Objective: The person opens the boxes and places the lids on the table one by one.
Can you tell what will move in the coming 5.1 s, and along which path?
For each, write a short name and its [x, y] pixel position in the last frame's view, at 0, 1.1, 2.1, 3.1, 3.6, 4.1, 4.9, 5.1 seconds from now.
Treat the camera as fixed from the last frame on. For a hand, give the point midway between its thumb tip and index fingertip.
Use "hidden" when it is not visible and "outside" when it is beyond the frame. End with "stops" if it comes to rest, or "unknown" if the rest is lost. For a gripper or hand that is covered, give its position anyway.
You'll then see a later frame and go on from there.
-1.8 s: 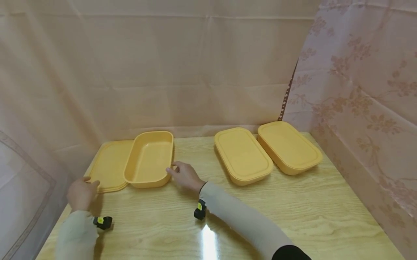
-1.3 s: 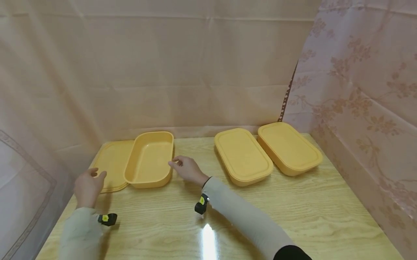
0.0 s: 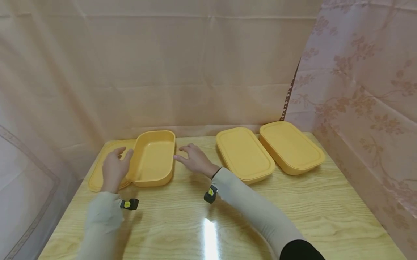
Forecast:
left hand: [128, 148] [143, 147] [161, 147] [179, 145] [187, 145] [195, 146] [207, 150] [209, 151]
right hand: [177, 153] [185, 150] [194, 148] [203, 145] [209, 143] [215, 143] [226, 144] [229, 144]

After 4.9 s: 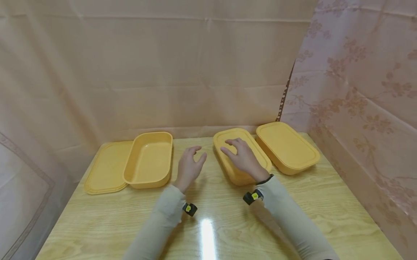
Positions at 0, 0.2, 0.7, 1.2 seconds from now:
left hand: [205, 150] [207, 151] [213, 154] [218, 158]
right hand: [224, 145] [226, 145] [234, 145] [242, 148]

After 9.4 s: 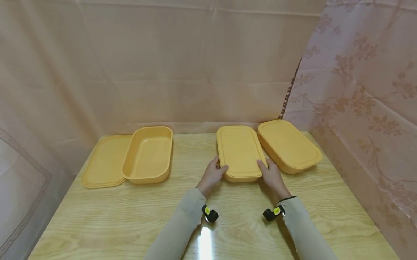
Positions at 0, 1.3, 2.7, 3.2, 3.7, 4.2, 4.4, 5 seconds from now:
left hand: [224, 159] [226, 158] [248, 175] [248, 176] [248, 176] [248, 176] [248, 177] [251, 179]
right hand: [260, 159] [261, 159] [260, 159] [260, 159] [257, 165] [255, 170] stops

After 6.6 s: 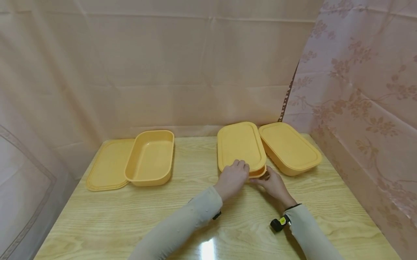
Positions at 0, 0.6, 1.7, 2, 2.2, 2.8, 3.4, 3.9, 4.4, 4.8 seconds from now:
yellow plastic lid: [241, 147] [239, 142] [233, 137] [231, 135] [229, 135] [223, 136] [219, 138] [218, 140] stops
left hand: [245, 170] [243, 167] [236, 162] [235, 161] [233, 161] [226, 159] [223, 161] stops

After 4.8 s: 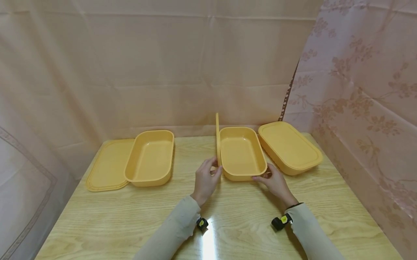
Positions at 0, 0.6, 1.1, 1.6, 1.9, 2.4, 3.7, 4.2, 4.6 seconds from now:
yellow plastic lid: [218, 142] [216, 144] [214, 145] [212, 146] [211, 146] [208, 146] [202, 149] [199, 152] [198, 153]
left hand: [221, 163] [221, 167] [217, 166] [212, 166] [209, 162] [204, 159] [189, 161] [184, 165] [188, 170]

